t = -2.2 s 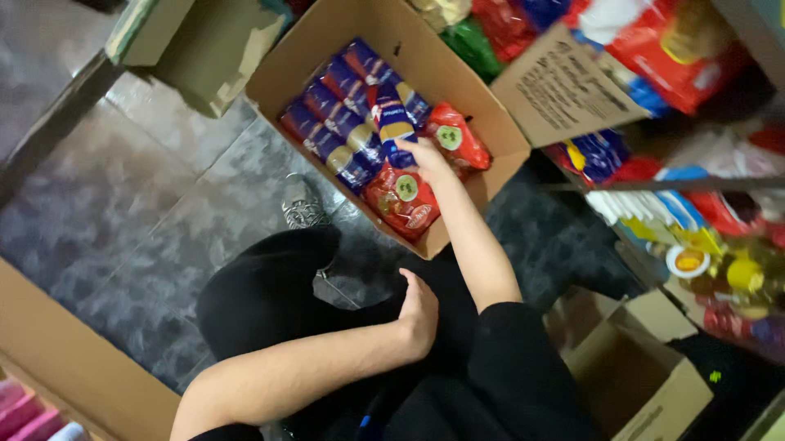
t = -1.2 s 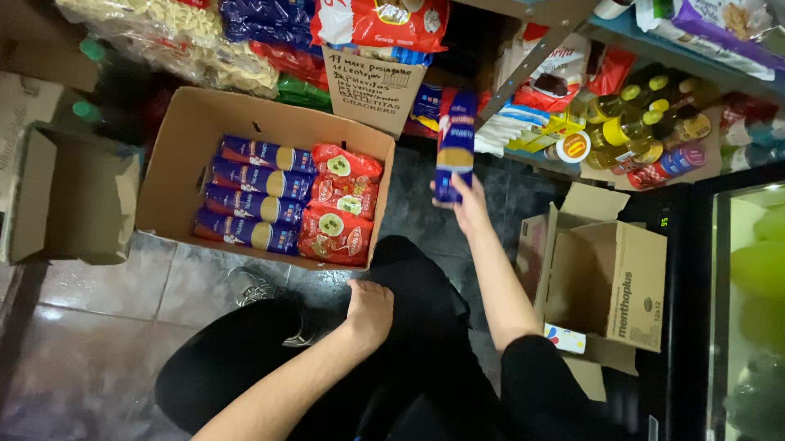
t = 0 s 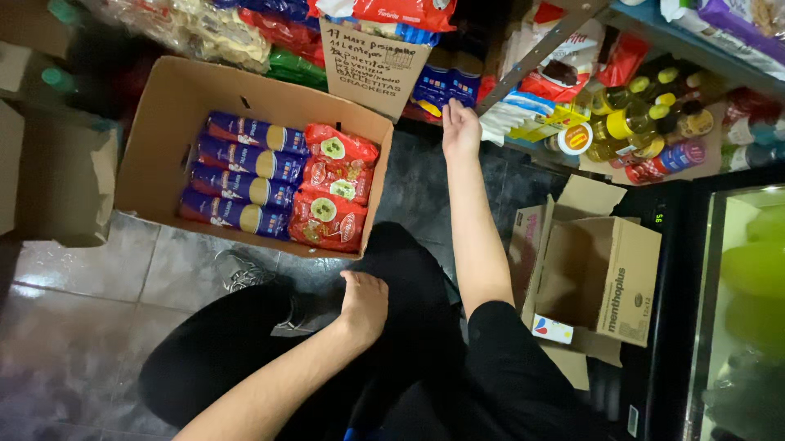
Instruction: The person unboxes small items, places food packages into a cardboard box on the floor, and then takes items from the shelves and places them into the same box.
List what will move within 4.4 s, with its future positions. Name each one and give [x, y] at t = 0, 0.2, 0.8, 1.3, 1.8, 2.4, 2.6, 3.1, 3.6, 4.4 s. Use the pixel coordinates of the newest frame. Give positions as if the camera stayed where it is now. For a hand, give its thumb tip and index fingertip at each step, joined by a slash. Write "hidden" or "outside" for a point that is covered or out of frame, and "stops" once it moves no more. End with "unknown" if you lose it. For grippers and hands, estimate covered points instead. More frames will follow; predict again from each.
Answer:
blue pasta packet: [235, 214] [235, 214] [235, 214] [231, 216] [242, 214] [392, 199] [437, 188] [459, 95] [462, 68] [457, 84]
left hand: [375, 302]/[374, 283] [375, 304]/[373, 284] [379, 317]/[372, 303] [378, 319]/[378, 292] [382, 316]/[381, 293] [379, 286]/[373, 275] [380, 291]/[377, 276] [379, 293]/[377, 283] [383, 297]/[381, 282] [385, 307]/[377, 291]
right hand: [458, 104]/[467, 111] [452, 113]/[462, 109] [282, 202]/[277, 188] [271, 235]/[269, 208] [267, 222]/[272, 214] [413, 230]/[419, 207] [441, 226]/[447, 211] [452, 98]/[467, 92] [448, 54]/[475, 45] [317, 184]/[313, 171]

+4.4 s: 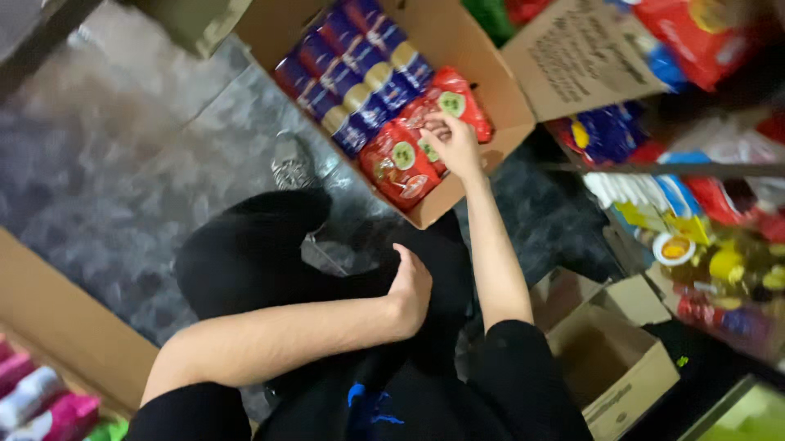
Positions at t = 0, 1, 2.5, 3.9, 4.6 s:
blue pasta packet: [319, 108] [320, 100] [628, 190] [651, 137] [635, 142]
left hand: [417, 292]/[416, 270] [410, 289]/[416, 268] [420, 276]/[420, 262] [412, 291]/[422, 267] [419, 278]/[416, 262]
right hand: [421, 133]/[426, 118] [340, 139]/[355, 123] [584, 216]/[587, 215] [645, 151]/[612, 156] [510, 138]/[517, 130]

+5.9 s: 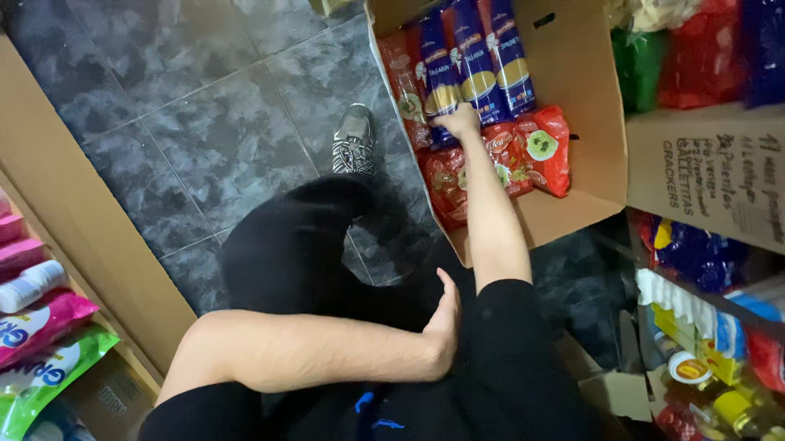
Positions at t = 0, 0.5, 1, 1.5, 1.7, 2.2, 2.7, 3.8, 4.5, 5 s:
blue pasta packet: [440, 76] [477, 150] [579, 306] [700, 325] [723, 297] [745, 236] [749, 239] [730, 258] stops
blue pasta packet: [476, 61] [476, 61] [476, 61] [476, 61] [476, 61] [476, 61] [476, 61] [480, 62] [471, 76] [497, 149]
left hand: [439, 340]/[448, 306] [444, 326]/[444, 307] [443, 313]/[450, 295] [447, 318]/[459, 300] [447, 317]/[456, 299] [444, 316]/[454, 294] [440, 320]/[457, 294] [452, 331]/[457, 303] [451, 317]/[457, 291] [436, 339]/[446, 305]
right hand: [432, 125]/[446, 112] [472, 165]/[477, 159] [540, 344]/[552, 334] [642, 330]/[648, 328] [702, 294]/[701, 289] [746, 228]/[747, 229] [756, 235]/[759, 250] [473, 103]/[496, 88] [451, 115]/[484, 105] [483, 176]/[490, 167]

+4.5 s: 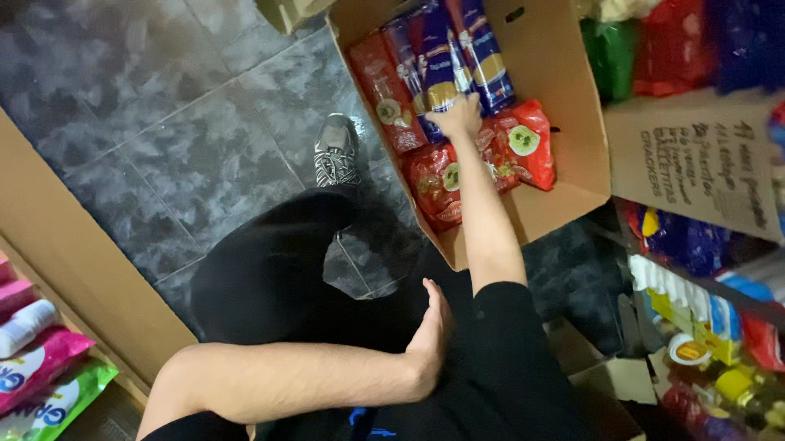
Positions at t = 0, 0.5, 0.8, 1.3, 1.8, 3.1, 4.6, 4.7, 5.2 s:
blue pasta packet: [440, 74] [469, 150] [530, 244] [680, 326] [723, 269] [727, 247] [686, 231] [688, 225] [676, 215]
left hand: [432, 324]/[437, 296] [420, 346]/[429, 310] [432, 331]/[443, 310] [434, 321]/[447, 303] [431, 324]/[442, 306] [425, 329]/[442, 311] [434, 323]/[436, 301] [423, 335]/[439, 302] [422, 330]/[439, 298]
right hand: [423, 115]/[456, 101] [455, 177]/[464, 166] [497, 284]/[521, 260] [613, 325]/[637, 325] [696, 273]/[695, 270] [691, 232]/[694, 252] [771, 204]/outside [770, 201]/outside [733, 198]/outside

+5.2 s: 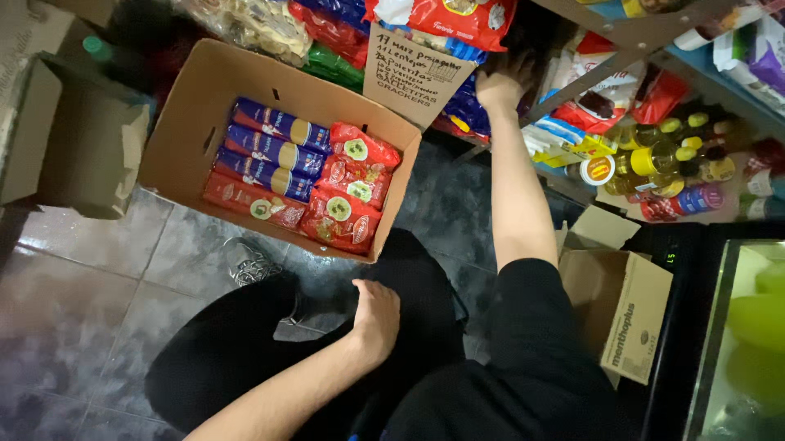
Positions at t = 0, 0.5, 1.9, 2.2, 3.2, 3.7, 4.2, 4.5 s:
blue pasta packet: [472, 103] [495, 105] stops
blue pasta packet: [281, 126] [281, 126] [280, 139] [284, 146] [442, 188] [515, 87] hidden hidden
left hand: [390, 321]/[384, 289] [380, 313]/[382, 291] [374, 298]/[367, 277] [377, 295]/[368, 278] [386, 314]/[387, 293] [394, 317]/[393, 289] [392, 313]/[391, 285] [394, 308]/[392, 285]
right hand: [481, 67]/[509, 43] [408, 142]/[410, 144] [293, 173]/[306, 148] [293, 173]/[290, 164] [430, 227]/[446, 205] [510, 110]/[538, 78] [544, 63]/[554, 47] [548, 69]/[570, 26]

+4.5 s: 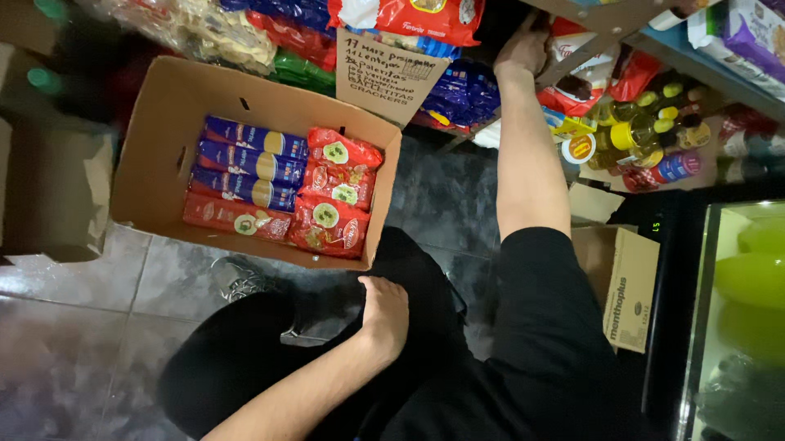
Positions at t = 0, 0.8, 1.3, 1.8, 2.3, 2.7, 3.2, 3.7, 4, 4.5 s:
left hand: [397, 309]/[392, 285] [399, 325]/[389, 292] [395, 317]/[387, 287] [394, 307]/[386, 293] [397, 316]/[387, 288] [394, 313]/[389, 291] [401, 316]/[396, 295] [414, 334]/[391, 307] [386, 316]/[366, 295] [381, 319]/[368, 296]
right hand: [524, 47]/[543, 0] [490, 49]/[505, 22] [467, 42]/[473, 16] [481, 26]/[489, 9] [480, 48]/[490, 33] [440, 106]/[463, 78] [437, 118]/[443, 121] [281, 200]/[279, 187] [281, 184]/[286, 165] [284, 186]/[285, 162]

